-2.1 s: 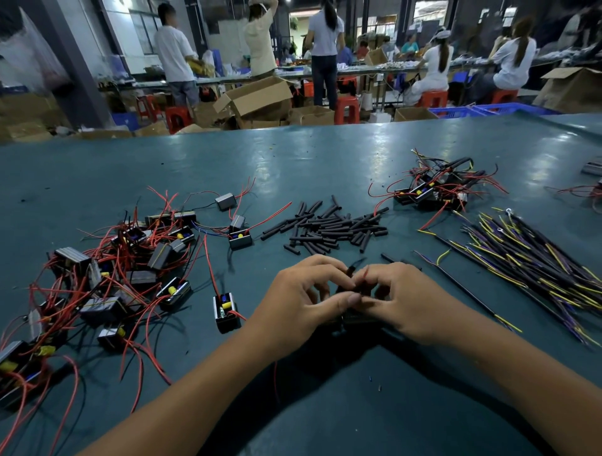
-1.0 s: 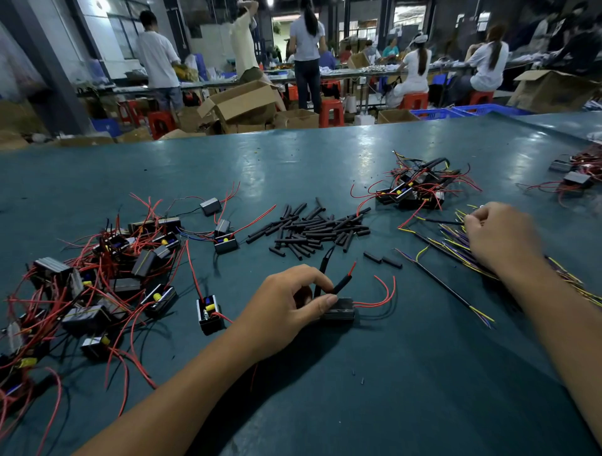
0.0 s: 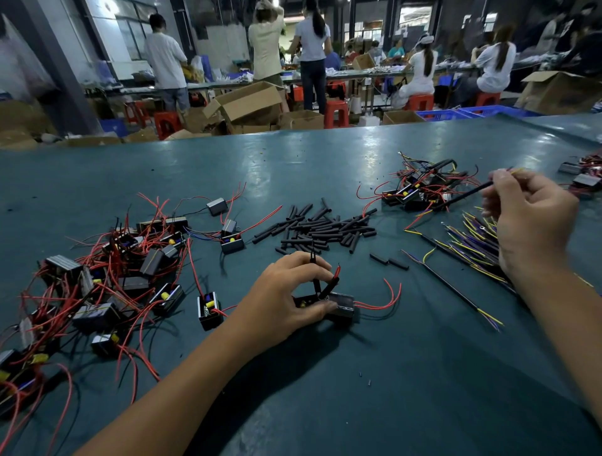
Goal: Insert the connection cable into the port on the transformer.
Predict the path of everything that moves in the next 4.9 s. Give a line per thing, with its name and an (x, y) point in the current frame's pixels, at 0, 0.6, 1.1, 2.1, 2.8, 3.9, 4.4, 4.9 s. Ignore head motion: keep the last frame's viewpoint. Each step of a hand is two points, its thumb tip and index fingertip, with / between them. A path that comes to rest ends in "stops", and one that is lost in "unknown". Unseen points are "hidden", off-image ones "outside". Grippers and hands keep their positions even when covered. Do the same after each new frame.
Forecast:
black connection cable with yellow and purple wires: (468, 194) (452, 200) (414, 284) (412, 307) (369, 263) (381, 263) (392, 260) (397, 263)
left hand: (335, 304)/(334, 282) (342, 287)/(324, 228) (384, 350)/(374, 356) (344, 276)/(344, 274) (344, 264)/(338, 273) (339, 262)/(337, 276) (335, 256)/(331, 271) (335, 250)/(325, 249)
right hand: (501, 171)/(495, 175) (475, 165)/(482, 172) (380, 239)/(370, 238) (364, 276)/(361, 270) (354, 268)/(359, 276) (352, 265)/(358, 270) (372, 264)/(361, 246) (356, 264)/(354, 247)

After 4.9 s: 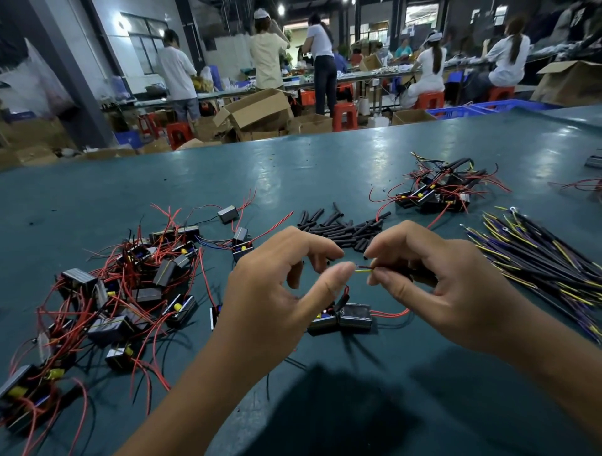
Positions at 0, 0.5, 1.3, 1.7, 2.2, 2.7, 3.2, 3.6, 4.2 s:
black connection cable with yellow and purple wires: (417, 272) (422, 268) (428, 256) (407, 286) (395, 304) (407, 290) (403, 293) (400, 291) (422, 285)
left hand: (350, 260)/(339, 258) (343, 263)/(331, 270) (302, 234)/(297, 248) (317, 300)/(308, 310) (328, 280)/(316, 288) (333, 289)/(323, 288) (338, 284)/(329, 290) (320, 286)/(328, 291) (341, 276)/(351, 251)
right hand: (372, 274)/(370, 256) (371, 269)/(374, 248) (385, 257)/(391, 242) (370, 283)/(374, 277) (360, 306)/(365, 296) (370, 290)/(368, 276) (365, 292)/(367, 288) (366, 281)/(366, 284) (373, 268)/(369, 267)

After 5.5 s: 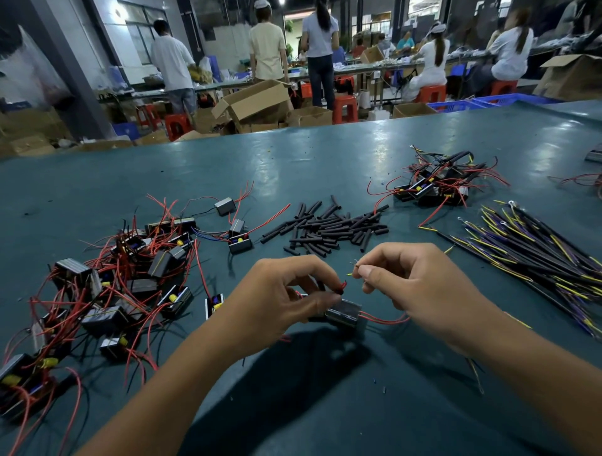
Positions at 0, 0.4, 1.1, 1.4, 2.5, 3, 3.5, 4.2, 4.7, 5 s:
black connection cable with yellow and purple wires: (414, 303) (411, 315) (407, 303) (404, 290) (391, 286) (398, 280) stops
left hand: (336, 299)/(338, 291) (339, 280)/(346, 286) (342, 280)/(349, 290) (343, 280)/(347, 289) (339, 270)/(334, 289) (347, 281)/(345, 288) stops
right hand: (360, 269)/(357, 280) (355, 268)/(349, 279) (352, 271)/(347, 278) (349, 275)/(350, 280) (347, 284)/(343, 286) (353, 275)/(354, 283) (354, 273)/(354, 280) (356, 275)/(353, 279) (356, 281)/(356, 284) (356, 281)/(356, 284)

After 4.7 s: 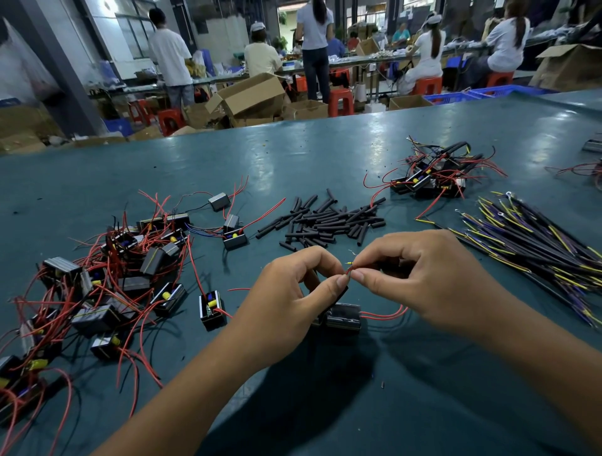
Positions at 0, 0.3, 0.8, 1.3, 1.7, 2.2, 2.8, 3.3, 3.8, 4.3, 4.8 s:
joined black transformer pair with red wires and sleeved leads: (329, 317) (332, 316) (330, 320) (328, 323) (328, 322) (333, 321) (352, 322) (346, 323) (333, 321) stops
left hand: (346, 279)/(343, 286) (346, 278)/(345, 286) (336, 276)/(348, 257) (332, 272)/(339, 266) (339, 268)/(337, 268) (340, 268)/(339, 282) (354, 268)/(349, 279) (344, 268)/(338, 297) (331, 267)/(335, 269) (346, 276)/(346, 267) (344, 273)/(343, 293)
right hand: (353, 276)/(354, 279) (354, 277)/(353, 279) (356, 283)/(354, 286) (352, 288)/(352, 292) (351, 287)/(350, 292) (348, 284)/(344, 286) (353, 284)/(345, 288) (349, 286)/(347, 289) (355, 282)/(357, 285) (356, 284)/(354, 286) (351, 287)/(351, 289)

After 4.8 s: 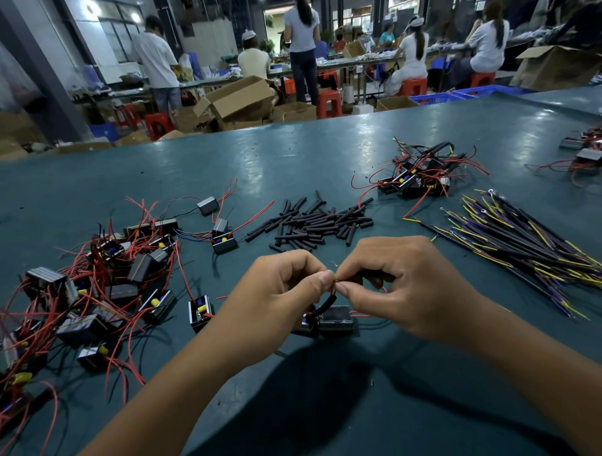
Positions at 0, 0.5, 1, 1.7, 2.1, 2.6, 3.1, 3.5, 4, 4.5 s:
left hand: (330, 273)/(330, 293) (329, 273)/(331, 270) (327, 273)/(331, 270) (330, 271)/(328, 289) (329, 273)/(327, 269) (330, 274)/(327, 286) (332, 275)/(329, 292) (327, 282)/(320, 305) (327, 277)/(327, 273) (324, 274)/(330, 271)

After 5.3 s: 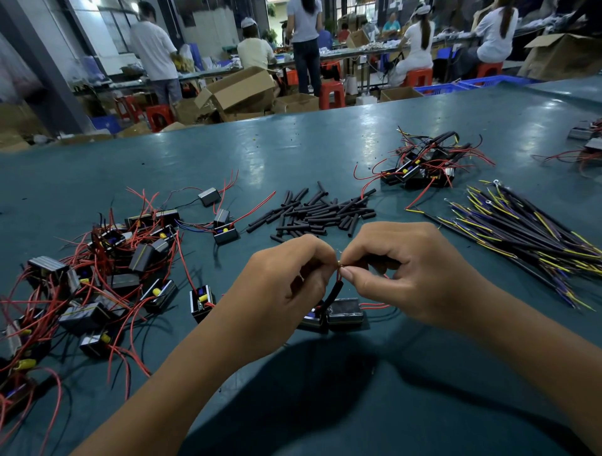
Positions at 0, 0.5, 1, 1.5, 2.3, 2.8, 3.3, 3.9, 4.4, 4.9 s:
black connection cable with yellow and purple wires: (388, 262) (375, 262) (390, 253) (390, 260) (398, 285) (398, 283) (400, 290) (398, 290) (400, 290) (403, 287)
left hand: (323, 267)/(332, 274) (327, 267)/(330, 278) (272, 296)/(259, 287) (318, 265)/(317, 271) (324, 259)/(331, 271) (324, 259)/(327, 270) (329, 262)/(334, 277) (323, 252)/(330, 267) (326, 253)/(330, 267) (331, 256)/(334, 254)
right hand: (343, 269)/(346, 272) (341, 268)/(345, 269) (350, 261)/(352, 265) (345, 261)/(348, 271) (350, 266)/(339, 267) (350, 259)/(338, 263) (349, 269)/(337, 270) (356, 264)/(331, 267) (354, 271)/(337, 273) (348, 257)/(334, 270)

